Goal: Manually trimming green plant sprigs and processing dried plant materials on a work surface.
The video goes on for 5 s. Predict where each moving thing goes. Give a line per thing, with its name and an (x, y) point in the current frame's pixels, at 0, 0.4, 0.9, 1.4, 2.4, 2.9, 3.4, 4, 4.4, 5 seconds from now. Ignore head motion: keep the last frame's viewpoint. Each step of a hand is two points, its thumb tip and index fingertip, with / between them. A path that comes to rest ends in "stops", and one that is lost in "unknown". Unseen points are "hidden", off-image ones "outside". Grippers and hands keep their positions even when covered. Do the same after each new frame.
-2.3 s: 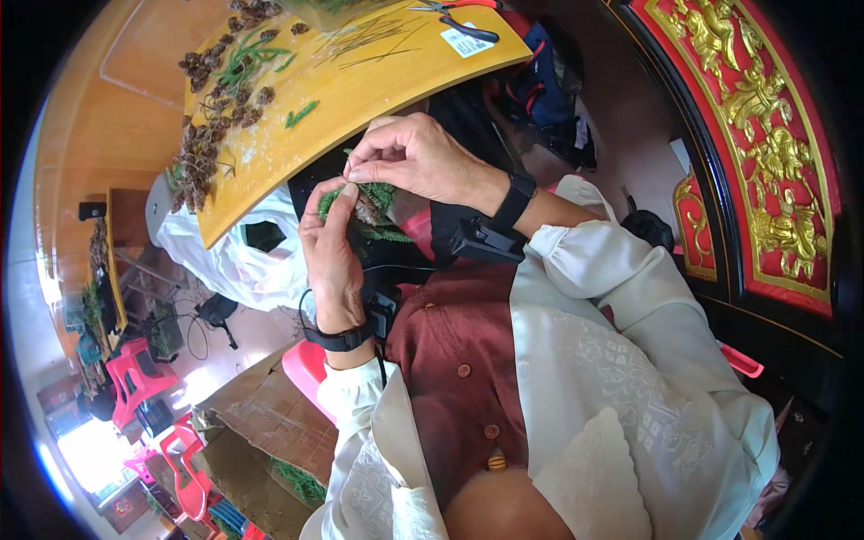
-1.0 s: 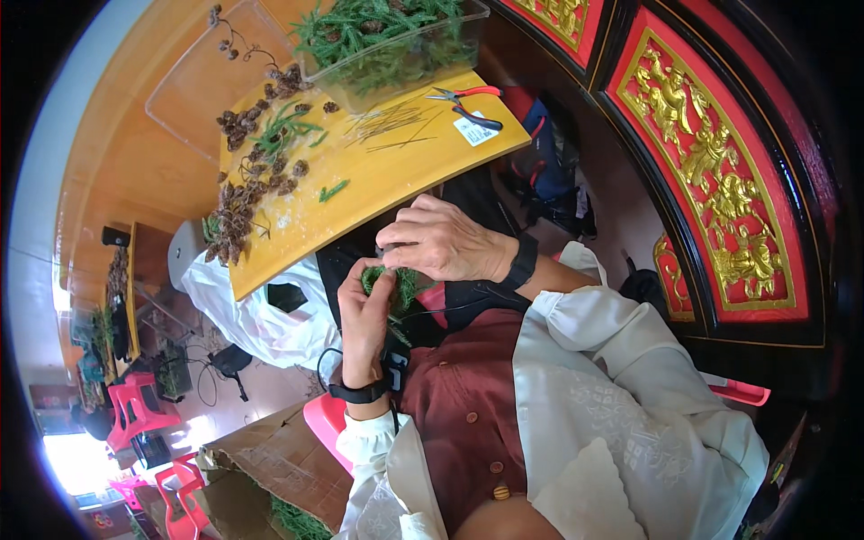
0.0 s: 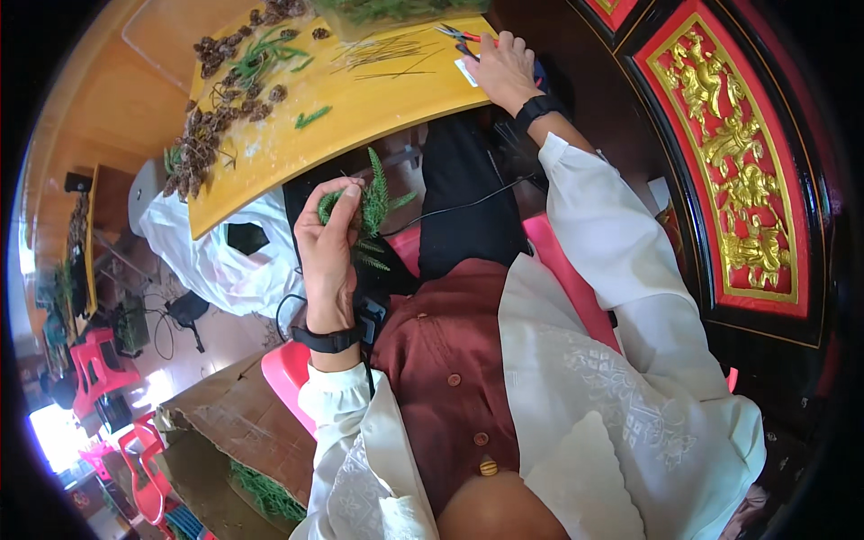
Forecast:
green sprig bundle with pine cone: (367, 212) (362, 214) (350, 225) (364, 243) (333, 215) (354, 254) (335, 218) (354, 261) (343, 225) (356, 260)
red and black needle-nose pliers: (462, 40) (459, 51) (398, 158) (395, 182) (390, 184) (388, 191) (387, 187) (389, 191) (387, 183) (393, 189)
left hand: (352, 188)/(355, 183) (346, 192)/(347, 187) (328, 195)/(331, 191) (338, 207)/(347, 198) (334, 193)/(331, 195) (331, 214)/(342, 209) (338, 197)/(334, 196) (330, 219)/(341, 205) (337, 197)/(336, 196) (335, 212)/(340, 200)
right hand: (465, 62)/(486, 40) (475, 61)/(486, 53) (417, 178)/(397, 153) (432, 192)/(398, 173) (406, 202)/(415, 188) (403, 207)/(389, 180) (403, 207)/(407, 189) (401, 206)/(388, 181) (403, 206)/(409, 189) (405, 200)/(392, 178)

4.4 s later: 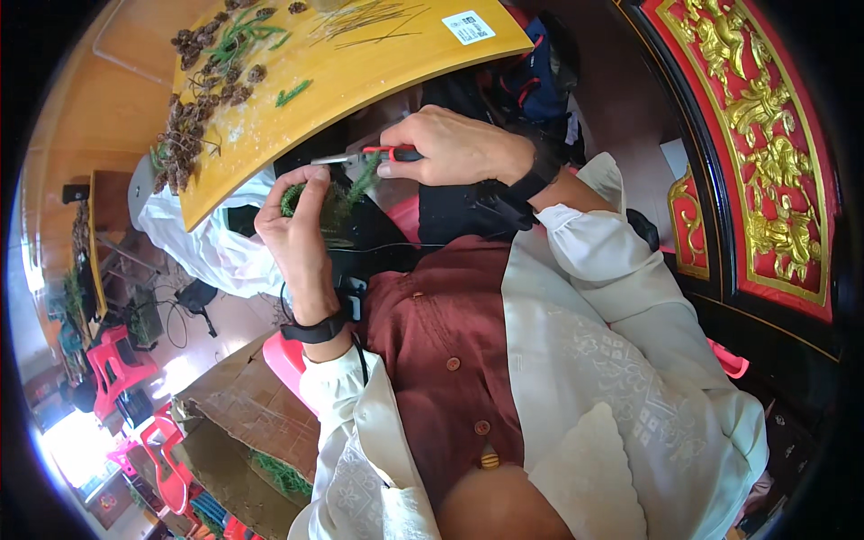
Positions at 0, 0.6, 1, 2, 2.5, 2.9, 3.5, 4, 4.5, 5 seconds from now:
green sprig bundle with pine cone: (328, 202) (344, 238) (350, 223) (316, 193) (321, 191) (307, 174) (309, 175) (288, 176) (290, 180) (290, 184)
red and black needle-nose pliers: (366, 155) (366, 162) (371, 161) (359, 152) (360, 155) (346, 146) (277, 131) (301, 132) (303, 144) (309, 145)
left hand: (319, 174)/(319, 172) (318, 190)/(324, 177) (324, 189)/(326, 179) (302, 170)/(300, 162) (309, 170)/(308, 162) (292, 159)/(290, 154) (276, 170)/(279, 153) (264, 180)/(253, 160) (262, 185)/(255, 162) (266, 185)/(256, 166)
right hand: (392, 176)/(399, 157) (393, 170)/(376, 148) (399, 174)/(387, 152) (383, 172)/(385, 151) (384, 175)/(386, 151) (364, 164)/(375, 147) (305, 97)/(297, 85) (346, 147)/(339, 133) (334, 166)/(343, 150) (336, 156)/(358, 142)

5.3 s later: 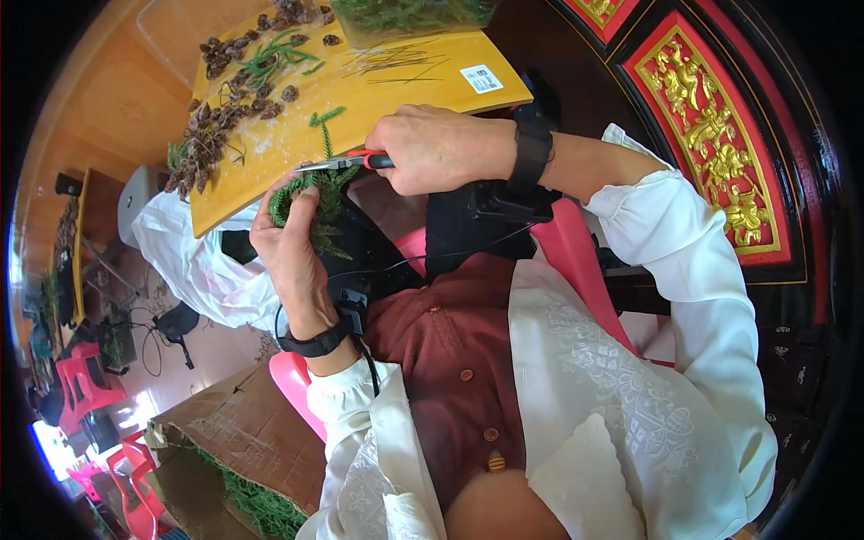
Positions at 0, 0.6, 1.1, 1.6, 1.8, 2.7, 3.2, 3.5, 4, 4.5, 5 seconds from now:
green sprig bundle with pine cone: (321, 197) (317, 202) (314, 200) (324, 210) (322, 208) (330, 164) outside outside hidden hidden hidden
red and black needle-nose pliers: (351, 162) (345, 161) (341, 156) (336, 162) (342, 164) (365, 125) outside outside (466, 1) (461, 62) (473, 69)
left hand: (309, 188)/(298, 171) (307, 190)/(278, 162) (297, 186)/(276, 160) (294, 196)/(291, 158) (289, 195)/(288, 157) (313, 187)/(268, 164) (326, 186)/(290, 164) unknown
right hand: (387, 174)/(397, 164) (377, 172)/(389, 155) (365, 177)/(373, 162) (366, 182)/(361, 167) (368, 180)/(360, 164) (386, 145)/(396, 135) outside outside (459, 20)/(474, 16) (446, 73)/(473, 66) (427, 59)/(359, 96)

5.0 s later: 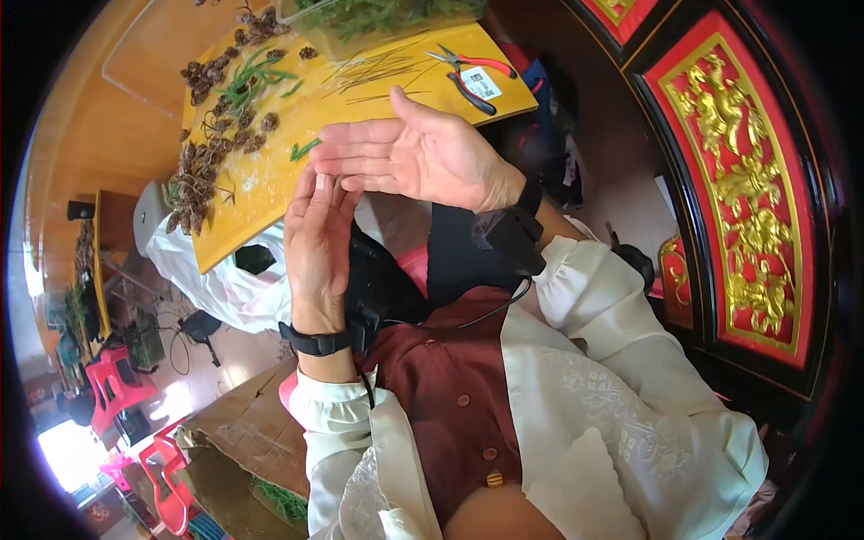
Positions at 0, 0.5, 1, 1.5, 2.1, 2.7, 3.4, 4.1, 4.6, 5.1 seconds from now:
thin wire piece: (401, 86) (401, 86) (401, 86) (401, 86) (412, 109) (423, 135) (406, 154) (348, 160) (329, 161) (319, 166)
small brown pine cone: (270, 121) (270, 121) (270, 121) (270, 121) (270, 121) (270, 121) (302, 126) (302, 138) (300, 140) (296, 152)
left hand: (318, 177)/(327, 151) (326, 166)/(338, 138) (275, 146)/(306, 172) (399, 86)/(395, 88) (386, 88)/(381, 82) (326, 128)/(313, 121) (282, 126)/(286, 118) (283, 149)/(294, 126) (286, 151)/(289, 125) (281, 160)/(289, 135)
right hand: (391, 89)/(322, 142) (392, 128)/(334, 156) (345, 231)/(331, 201) (361, 258)/(362, 246) (383, 194)/(384, 189) (417, 127)/(405, 140) (410, 144)/(404, 150) (357, 144)/(353, 140) (335, 143)/(332, 133) (328, 151)/(328, 141)

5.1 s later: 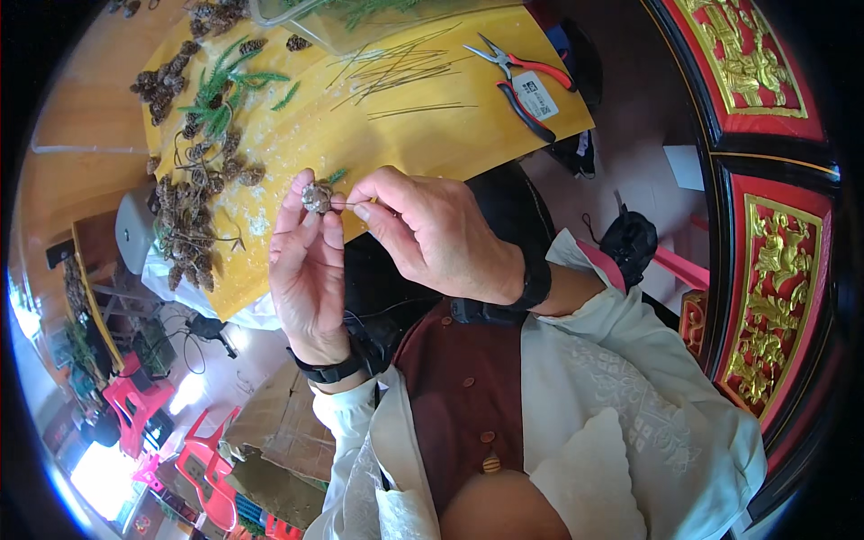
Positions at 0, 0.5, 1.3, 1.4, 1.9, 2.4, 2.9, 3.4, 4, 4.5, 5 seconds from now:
thin wire piece: (346, 202) (321, 217) (294, 216) (294, 217) (305, 210) (307, 218) (314, 217) (316, 225) (341, 222) (339, 209) (347, 200)
small brown pine cone: (317, 197) (327, 214) (314, 217) (312, 217) (329, 224) (336, 225) (344, 229) (349, 235) (361, 229) (366, 226) (369, 232)
left hand: (306, 221)/(302, 172) (305, 231)/(311, 189) (291, 230)/(291, 202) (288, 228)/(292, 201) (298, 226)/(310, 201) (306, 232)/(317, 208) (318, 238)/(321, 213) (321, 244)/(324, 223) (332, 230)/(344, 214) (335, 227)/(347, 210) (345, 223)/(361, 213)
right hand: (370, 209)/(368, 198) (354, 218)/(358, 209) (360, 233)/(365, 227) (359, 234)/(366, 227) (368, 203)/(374, 202) (374, 209)/(376, 209) (386, 206)/(385, 204) (384, 212)/(383, 207) (389, 209)/(388, 204) (396, 195)/(395, 190) (399, 188)/(392, 185)

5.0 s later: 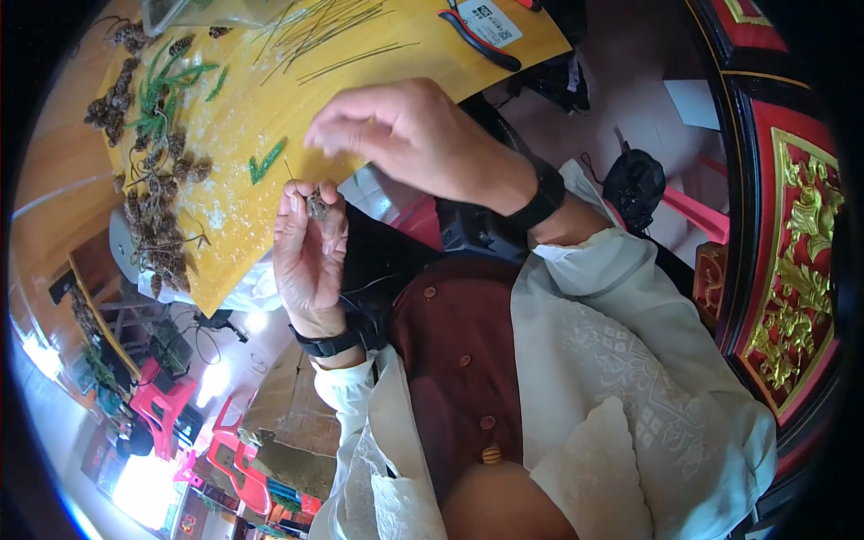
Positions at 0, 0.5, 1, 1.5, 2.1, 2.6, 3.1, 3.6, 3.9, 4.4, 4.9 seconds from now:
thin wire piece: (292, 175) (295, 177) (298, 178) (318, 163) (312, 172) (318, 179) (325, 186) (331, 192) (323, 186) hidden hidden
small brown pine cone: (317, 205) (336, 200) (313, 211) (333, 203) (322, 210) (328, 206) (322, 213) (325, 215) (331, 210) (345, 228) (337, 225)
left hand: (289, 201)/(305, 187) (316, 191)/(329, 176) (287, 209)/(293, 187) (310, 194)/(320, 175) (307, 202)/(324, 196) (311, 196)/(329, 184) (303, 204)/(317, 172) (341, 206)/(291, 187) (330, 212)/(290, 187) (328, 225)/(329, 186) (350, 220)/(309, 201)
right hand: (329, 154)/(325, 151) (323, 163)/(327, 168) (323, 172)/(314, 171) (324, 175)/(328, 174) (327, 181)/(330, 174) (345, 179)/(324, 183) (345, 182)/(323, 187) (352, 182)/(347, 179) (353, 164)/(331, 157) (355, 214)/(348, 212) (355, 206)/(352, 194)

